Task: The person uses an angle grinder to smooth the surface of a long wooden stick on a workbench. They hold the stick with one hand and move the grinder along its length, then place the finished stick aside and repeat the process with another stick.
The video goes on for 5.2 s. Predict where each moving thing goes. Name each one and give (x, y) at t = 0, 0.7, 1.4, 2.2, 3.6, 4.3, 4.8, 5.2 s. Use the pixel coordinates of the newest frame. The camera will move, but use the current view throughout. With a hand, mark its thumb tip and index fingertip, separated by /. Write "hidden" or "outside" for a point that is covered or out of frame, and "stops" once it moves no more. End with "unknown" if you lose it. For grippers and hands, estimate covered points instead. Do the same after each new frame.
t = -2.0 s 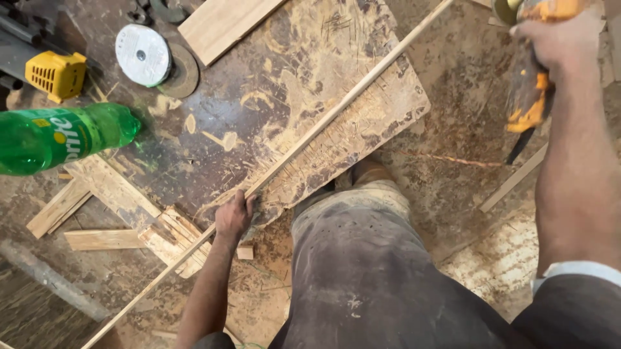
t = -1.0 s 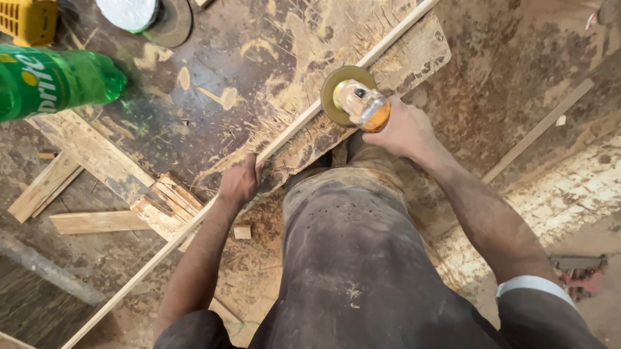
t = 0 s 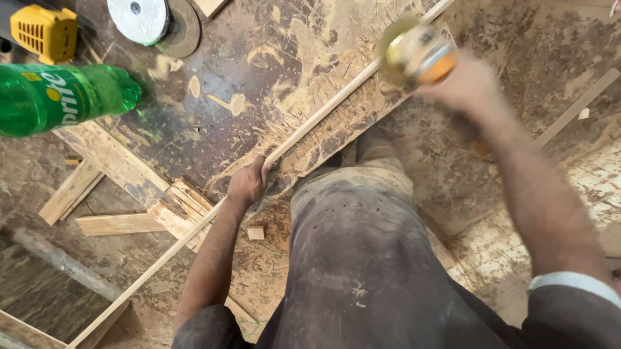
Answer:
orange angle grinder: (437, 66) (391, 105) outside outside (438, 127) (437, 57) (347, 134) (492, 65)
long thin wooden stick: (277, 154) (277, 153) (280, 151) (280, 153) (259, 158) (266, 168) stops
left hand: (268, 163)/(261, 164) (260, 166)/(258, 176) (262, 171)/(255, 171) (266, 172)/(252, 168) (251, 174)/(240, 174) (263, 180)/(253, 184) stops
right hand: (419, 96)/(446, 70) (389, 124)/(413, 96) outside outside (420, 131)/(430, 116) (410, 85)/(434, 64) (350, 157)/(368, 124) (456, 36)/(475, 23)

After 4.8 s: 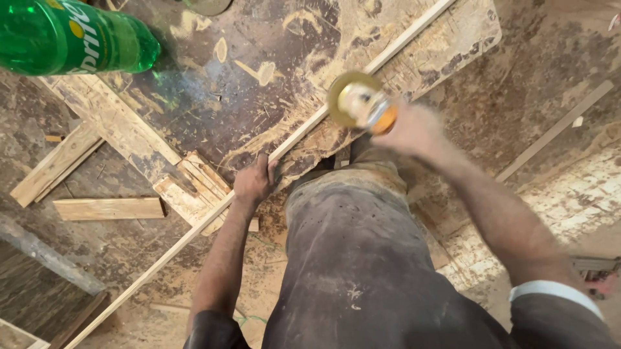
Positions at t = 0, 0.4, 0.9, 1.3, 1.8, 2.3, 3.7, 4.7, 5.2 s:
orange angle grinder: (378, 114) (534, 51) (362, 130) (537, 46) (398, 96) outside (378, 115) (373, 112) (496, 26)
left hand: (274, 161)/(264, 165) (274, 160)/(265, 163) (267, 162)/(260, 166) (265, 163)/(258, 166) (262, 166)/(256, 169) (260, 170)/(254, 174) (281, 159)/(273, 159) (271, 168)/(263, 166) (268, 167)/(261, 164)
right hand: (380, 138)/(400, 105) (501, 18)/(521, 6) (361, 150)/(382, 120) (507, 19)/outside (397, 120)/(415, 88) outside (370, 140)/(398, 110) (374, 132)/(396, 103) (465, 52)/(499, 30)

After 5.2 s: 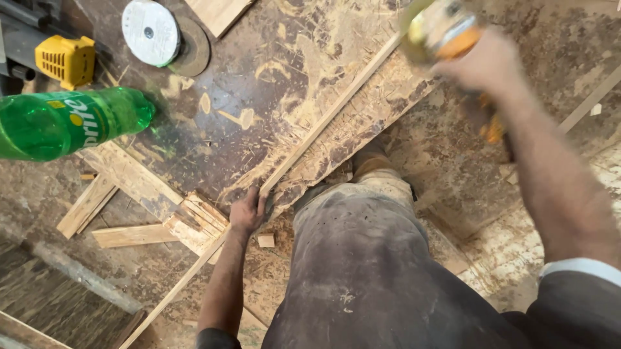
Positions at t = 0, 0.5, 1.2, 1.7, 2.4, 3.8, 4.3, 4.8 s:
orange angle grinder: (459, 48) (394, 105) (339, 153) (523, 54) (366, 135) (553, 6) (497, 139) (443, 194)
long thin wooden stick: (277, 175) (274, 180) (280, 175) (280, 173) (274, 175) (275, 171) (307, 101) (269, 147)
left hand: (265, 195)/(259, 192) (263, 198)/(258, 193) (276, 189)/(267, 193) (271, 191)/(263, 189) (261, 191)/(260, 192) (263, 190)/(256, 185) (284, 139)/(279, 131) (255, 181)/(243, 173)
right hand: (432, 76)/(464, 50) (389, 128)/(411, 96) (344, 174)/(365, 146) (466, 38)/(496, 14) (366, 157)/(385, 127) outside (503, 117)/(513, 103) (447, 181)/(457, 167)

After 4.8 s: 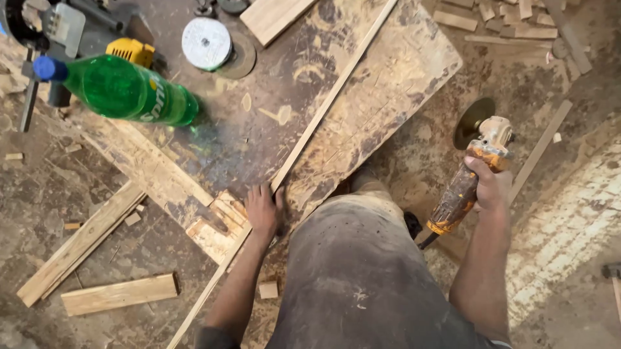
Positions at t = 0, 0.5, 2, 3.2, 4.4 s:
orange angle grinder: (468, 174) (414, 141) (404, 76) (414, 71) (350, 136)
long thin wooden stick: (296, 152) (295, 172) (297, 176) (297, 171) (293, 177)
left hand: (282, 186)/(270, 179) (290, 193)/(278, 194) (289, 198)/(276, 205) (283, 199)/(273, 204) (278, 204)/(270, 212)
right hand: (470, 160)/(476, 149) (400, 149)/(407, 135) (391, 101)/(400, 83) (402, 94)/(415, 76) (359, 150)/(365, 125)

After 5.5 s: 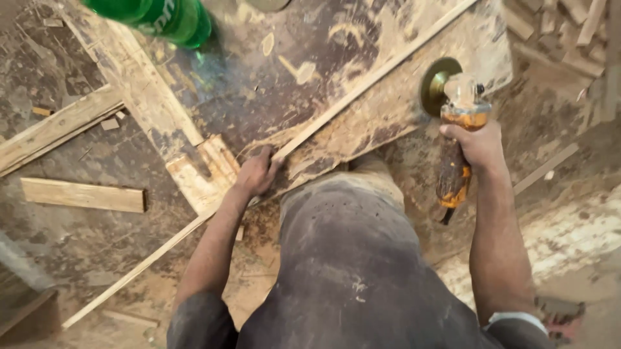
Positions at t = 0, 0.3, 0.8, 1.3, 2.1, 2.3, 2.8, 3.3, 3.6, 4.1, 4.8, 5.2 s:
orange angle grinder: (458, 136) (408, 130) (420, 97) (378, 118) (410, 93) (392, 100) (546, 39) (384, 110) (510, 58) (408, 104) (519, 40) (547, 62)
long thin wooden stick: (301, 138) (300, 138) (299, 139) (296, 137) (296, 135) (292, 139) (297, 134) (294, 134) (298, 130) (301, 134) (306, 130) (310, 124)
left hand: (281, 158)/(271, 152) (282, 155)/(272, 153) (280, 160)/(269, 161) (273, 162)/(266, 156) (267, 165)/(261, 158) (265, 165)/(258, 162) (268, 161)/(261, 159) (269, 157)/(262, 159) (269, 157)/(262, 157) (282, 155)/(270, 156) (279, 158)/(267, 161) (276, 155)/(265, 159)
right hand: (445, 128)/(452, 115) (389, 143)/(400, 127) (404, 119)/(422, 101) (375, 141)/(393, 119) (409, 116)/(420, 97) (395, 124)/(408, 100) (513, 26)/(530, 17) (381, 131)/(401, 108) (482, 57)/(513, 45) (395, 125)/(405, 107) (493, 45)/(521, 36) (521, 56)/(538, 45)

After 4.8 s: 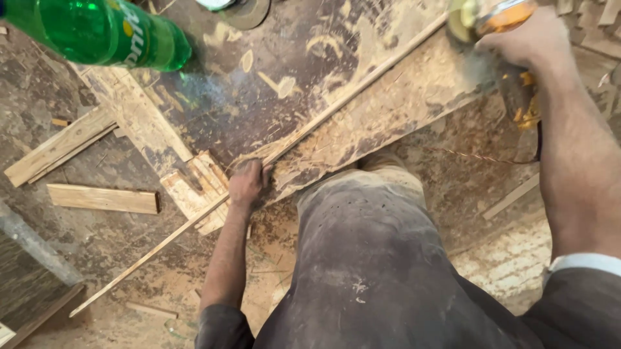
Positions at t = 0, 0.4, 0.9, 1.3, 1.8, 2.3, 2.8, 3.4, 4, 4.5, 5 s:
orange angle grinder: (506, 41) (538, 63) (392, 98) (550, 10) (522, 129) (502, 153) (500, 160) (444, 132) (384, 99) outside (402, 75)
long thin wooden stick: (296, 138) (300, 131) (296, 133) (303, 123) (348, 83) (386, 4) (319, 80) (328, 110) (329, 109) (338, 98) (335, 106)
left hand: (270, 167)/(259, 169) (267, 164)/(257, 167) (264, 166)/(254, 169) (263, 163)/(254, 164) (289, 156)/(278, 152) (335, 75)/(323, 74) (294, 124)/(280, 116) (308, 144)/(298, 136) (302, 152)/(290, 152) stops
right hand: (479, 48)/(509, 35) (509, 58)/(528, 45) (390, 126)/(408, 99) (516, 28)/(546, 19) (525, 104)/(531, 99) (508, 133)/(512, 128) (507, 141)/(513, 130) (429, 125)/(437, 112) (386, 124)/(399, 94) (464, 16)/outside (399, 104)/(409, 82)

